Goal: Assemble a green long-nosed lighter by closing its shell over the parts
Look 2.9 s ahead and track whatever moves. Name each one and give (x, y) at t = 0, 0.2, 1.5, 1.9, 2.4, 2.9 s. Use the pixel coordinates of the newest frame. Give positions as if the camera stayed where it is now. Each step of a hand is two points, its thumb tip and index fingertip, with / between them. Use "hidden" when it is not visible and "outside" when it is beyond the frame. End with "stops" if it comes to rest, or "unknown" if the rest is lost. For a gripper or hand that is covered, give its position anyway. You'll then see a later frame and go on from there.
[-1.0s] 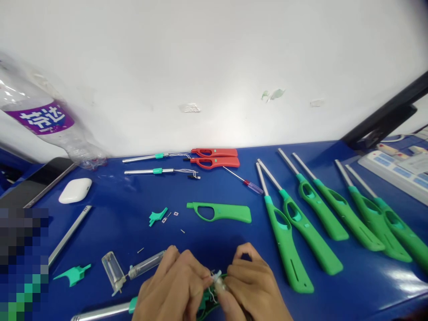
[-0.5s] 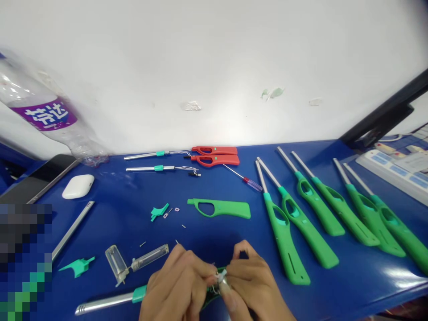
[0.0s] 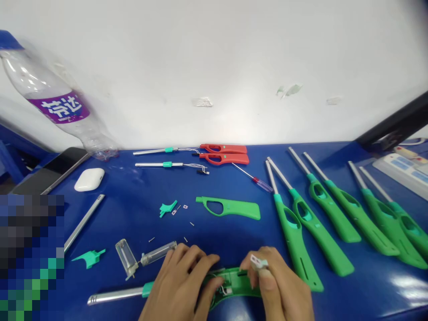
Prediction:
clear plastic fuel tank: (259, 264) (236, 252) (253, 279) (251, 281) (248, 278) (244, 275)
left hand: (212, 273)/(220, 257) (211, 268)/(224, 264) (206, 276)/(222, 276) (205, 280)/(220, 280) (202, 278)/(219, 275) (203, 275)/(216, 277)
right hand: (261, 265)/(240, 262) (243, 262)/(228, 254) (238, 263)/(243, 287) (236, 265)/(243, 293) (239, 267)/(238, 288) (236, 268)/(236, 285)

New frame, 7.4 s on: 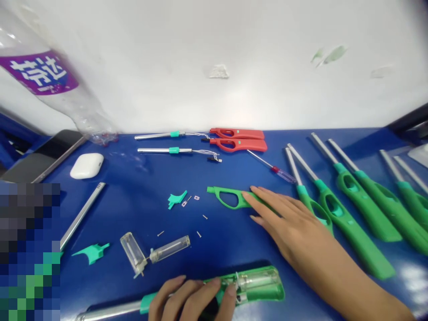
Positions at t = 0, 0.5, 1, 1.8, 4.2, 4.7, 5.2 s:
green lighter shell cover: (246, 199) (232, 216) (245, 290) (259, 226) (260, 222) (260, 274) (231, 308)
green lighter body with long metal nozzle: hidden hidden hidden (202, 305) hidden (202, 311) (200, 315)
right hand: (264, 218)/(245, 197) (260, 229)/(232, 206) (297, 318)/(244, 280) (234, 319)/(211, 292) (287, 246)/(267, 219) (315, 310)/(260, 266) outside/(240, 292)

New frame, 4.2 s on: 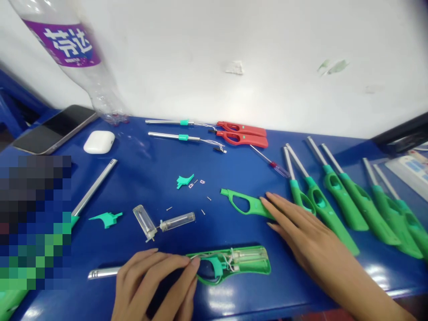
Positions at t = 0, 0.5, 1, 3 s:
green lighter shell cover: (256, 206) (255, 243) (230, 265) (229, 268)
green lighter body with long metal nozzle: hidden (205, 267) (203, 270) (203, 277)
right hand: (278, 226)/(263, 203) (296, 268)/(257, 235) (268, 290)/(237, 257) (259, 269)/(241, 267)

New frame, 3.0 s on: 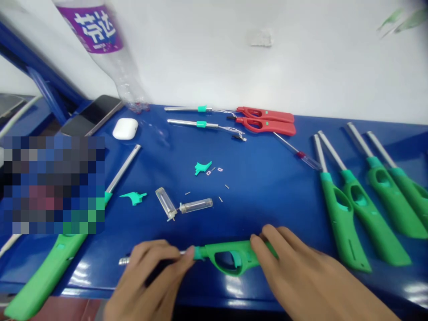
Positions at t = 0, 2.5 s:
green lighter shell cover: (246, 254) (258, 292)
green lighter body with long metal nozzle: (219, 259) (222, 286)
left hand: (165, 267)/(184, 259) (185, 266)/(203, 258)

